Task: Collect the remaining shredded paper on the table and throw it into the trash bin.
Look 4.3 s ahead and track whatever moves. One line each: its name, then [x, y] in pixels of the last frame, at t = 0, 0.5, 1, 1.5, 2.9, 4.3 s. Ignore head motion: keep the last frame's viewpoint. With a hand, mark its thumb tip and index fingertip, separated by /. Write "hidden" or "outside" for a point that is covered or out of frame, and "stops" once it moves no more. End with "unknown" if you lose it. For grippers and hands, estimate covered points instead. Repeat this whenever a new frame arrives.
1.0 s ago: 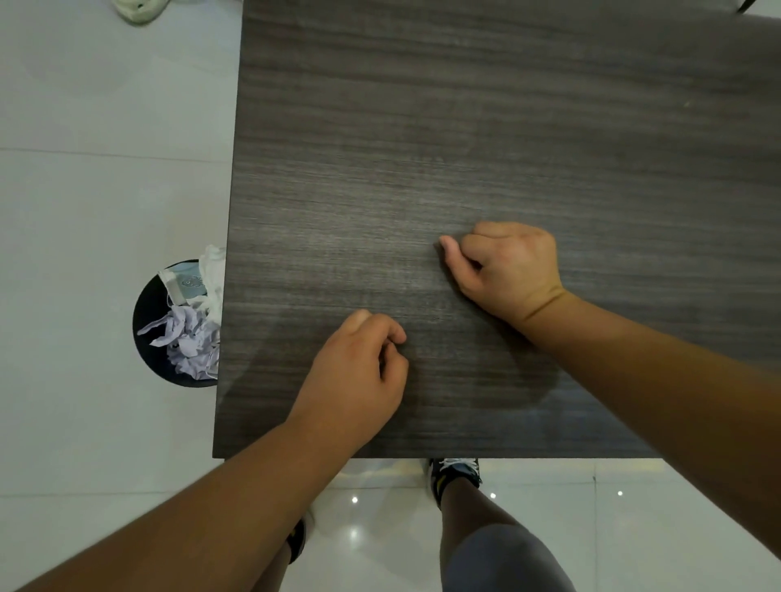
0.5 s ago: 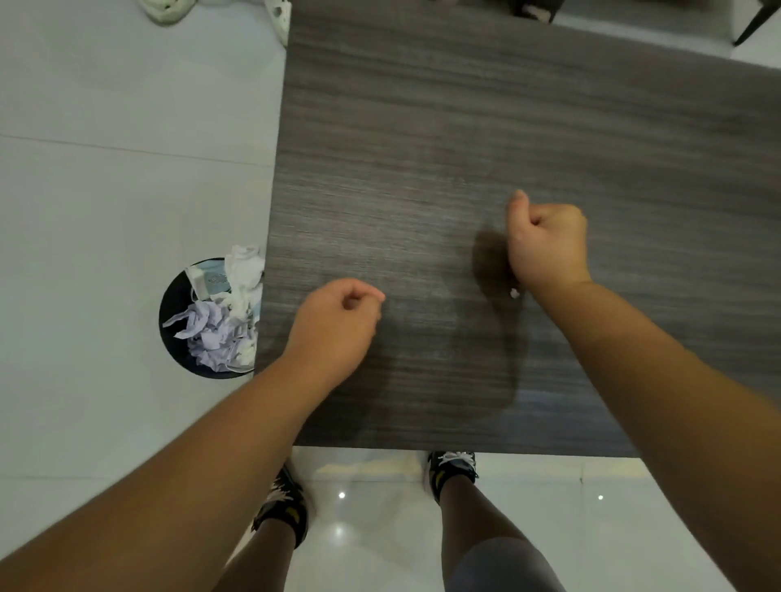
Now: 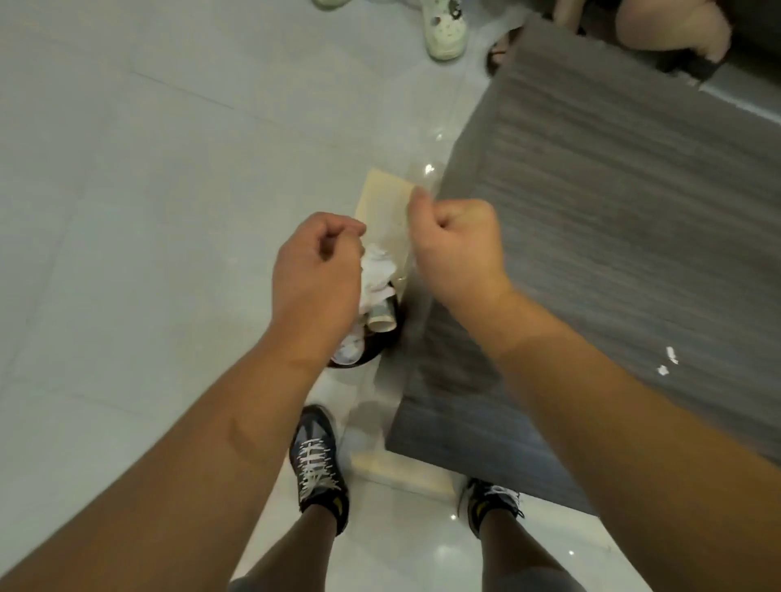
left hand: [343, 233]/[363, 228] [201, 292]/[216, 277] [247, 274]/[262, 259] [324, 262]/[344, 247] [602, 370]/[604, 365] [598, 374]/[603, 366]
right hand: [412, 195]/[440, 252] [298, 257]/[319, 279] [313, 271]/[324, 280] [352, 252]/[311, 287] [669, 359]/[670, 354] [668, 350]/[663, 344]

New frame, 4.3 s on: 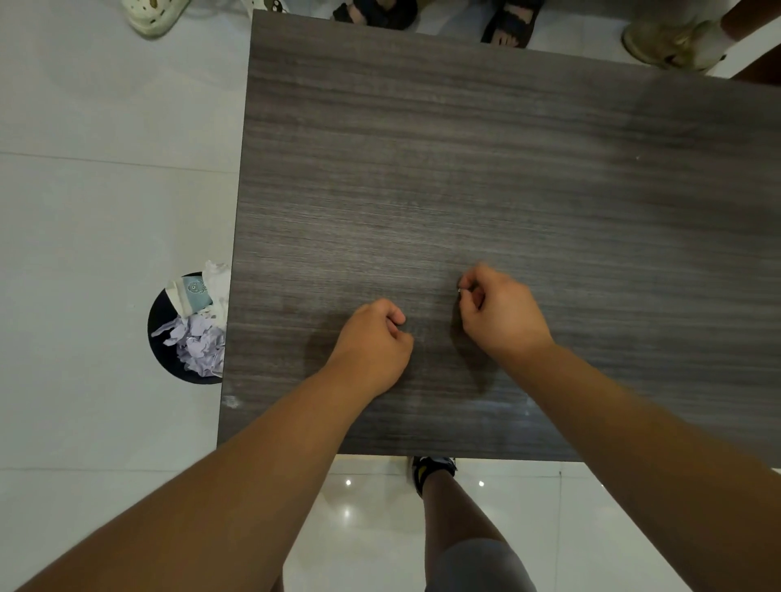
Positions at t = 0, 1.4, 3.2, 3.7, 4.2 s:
small white paper shreds: [463, 290] [138, 323] hidden hidden hidden
pale lavender paper scrap: hidden [103, 280] hidden [188, 215] [192, 330]
left hand: [402, 332]/[404, 323] [45, 349]/[59, 337] unknown
right hand: [466, 292]/[463, 288] [179, 335]/[189, 324] [195, 324]/[197, 314] [195, 325]/[182, 320] [196, 341]/[196, 335]

